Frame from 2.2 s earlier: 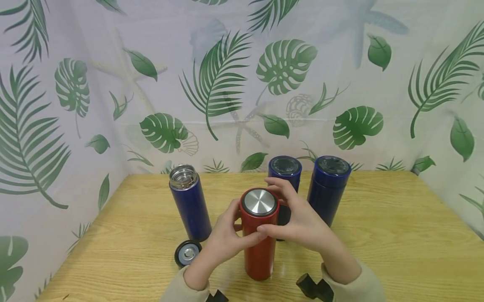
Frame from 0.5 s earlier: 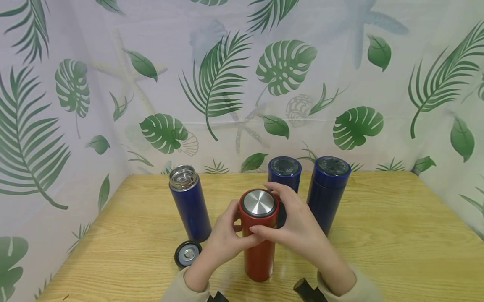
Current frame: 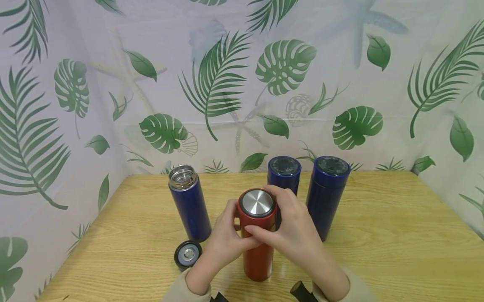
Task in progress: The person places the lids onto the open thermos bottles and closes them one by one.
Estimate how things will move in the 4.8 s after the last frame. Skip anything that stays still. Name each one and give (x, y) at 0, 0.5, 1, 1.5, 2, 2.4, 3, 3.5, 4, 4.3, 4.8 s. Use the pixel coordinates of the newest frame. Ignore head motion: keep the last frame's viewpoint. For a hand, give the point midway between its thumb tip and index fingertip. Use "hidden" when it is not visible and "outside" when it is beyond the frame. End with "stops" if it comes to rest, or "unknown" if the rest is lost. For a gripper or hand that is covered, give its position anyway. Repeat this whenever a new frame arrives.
red thermos bottle: (258, 251) (258, 251) (258, 251) (257, 251) (257, 251) (257, 252) (257, 251) (257, 252) (258, 251) (253, 247) (241, 226)
red lid with silver top: (257, 206) (257, 206) (257, 207) (257, 207) (257, 207) (258, 207) (258, 208) (258, 208) (258, 207) (252, 202) (238, 184)
left hand: (263, 213) (265, 209) (265, 211) (264, 212) (265, 212) (265, 213) (265, 213) (265, 214) (265, 217) (261, 213) (248, 199)
right hand: (261, 203) (269, 197) (265, 200) (265, 197) (261, 201) (266, 196) (262, 202) (263, 201) (268, 198) (272, 196) (269, 198)

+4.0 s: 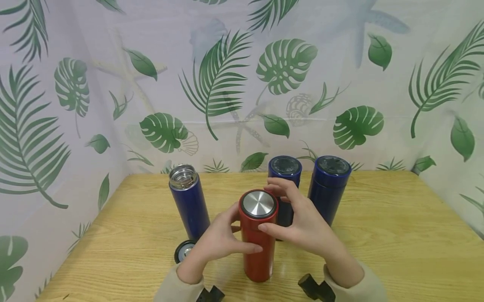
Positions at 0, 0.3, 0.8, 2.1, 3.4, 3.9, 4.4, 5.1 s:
red thermos bottle: (259, 251) (253, 247) (242, 226) (236, 213) (227, 211) stops
red lid with silver top: (259, 207) (253, 202) (239, 184) (231, 171) stops
left hand: (266, 216) (261, 212) (248, 199) (236, 186) (200, 182) (163, 177) (154, 177) (160, 177)
right hand: (269, 198) (273, 196) (270, 197) (261, 202) (249, 210) (214, 211) (196, 215) (190, 238)

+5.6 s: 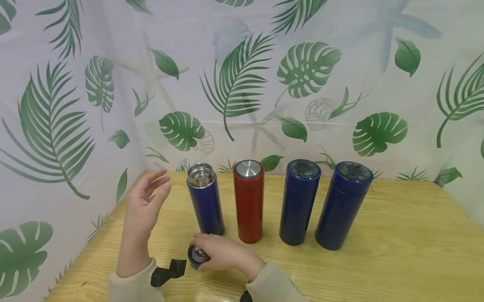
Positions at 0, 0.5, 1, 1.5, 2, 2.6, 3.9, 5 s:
blue thermos bottle: (206, 203) (206, 203) (206, 203) (206, 203) (206, 203) (207, 205) (207, 207) (224, 231)
blue lid with black top: (199, 254) (196, 254) (197, 257) (203, 261) (208, 251) (231, 248) (279, 239) (299, 209)
left hand: (182, 175) (188, 177) (194, 179) (200, 180) (205, 181) (211, 180) (215, 183) (232, 203)
right hand: (206, 246) (202, 248) (206, 249) (212, 252) (217, 243) (234, 239) (276, 230) (300, 194)

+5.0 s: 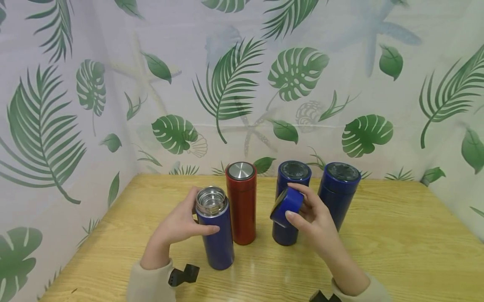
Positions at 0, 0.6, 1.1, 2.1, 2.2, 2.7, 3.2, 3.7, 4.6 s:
blue thermos bottle: (216, 232) (237, 239) (251, 240) (266, 247) (268, 247) (272, 251) stops
blue lid with black top: (287, 207) (290, 207) (290, 206) (296, 202) (296, 202) (284, 206) (279, 209) (276, 209) (275, 213)
left hand: (225, 205) (245, 212) (259, 212) (274, 220) (276, 221) (280, 222) (280, 223) (280, 223) (281, 219)
right hand: (291, 194) (299, 196) (301, 198) (303, 196) (301, 197) (292, 202) (287, 204) (285, 205) (290, 198)

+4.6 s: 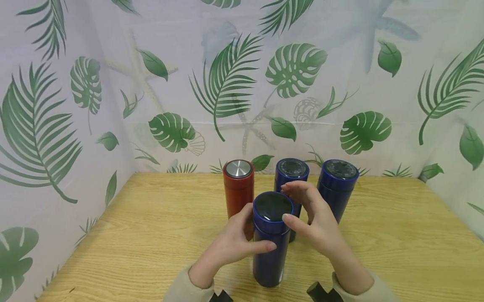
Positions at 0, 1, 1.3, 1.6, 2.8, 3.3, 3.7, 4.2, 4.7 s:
right hand: (287, 196) (282, 200) (281, 199) (279, 200) (281, 198) (284, 197) (279, 202) (282, 198) (284, 194)

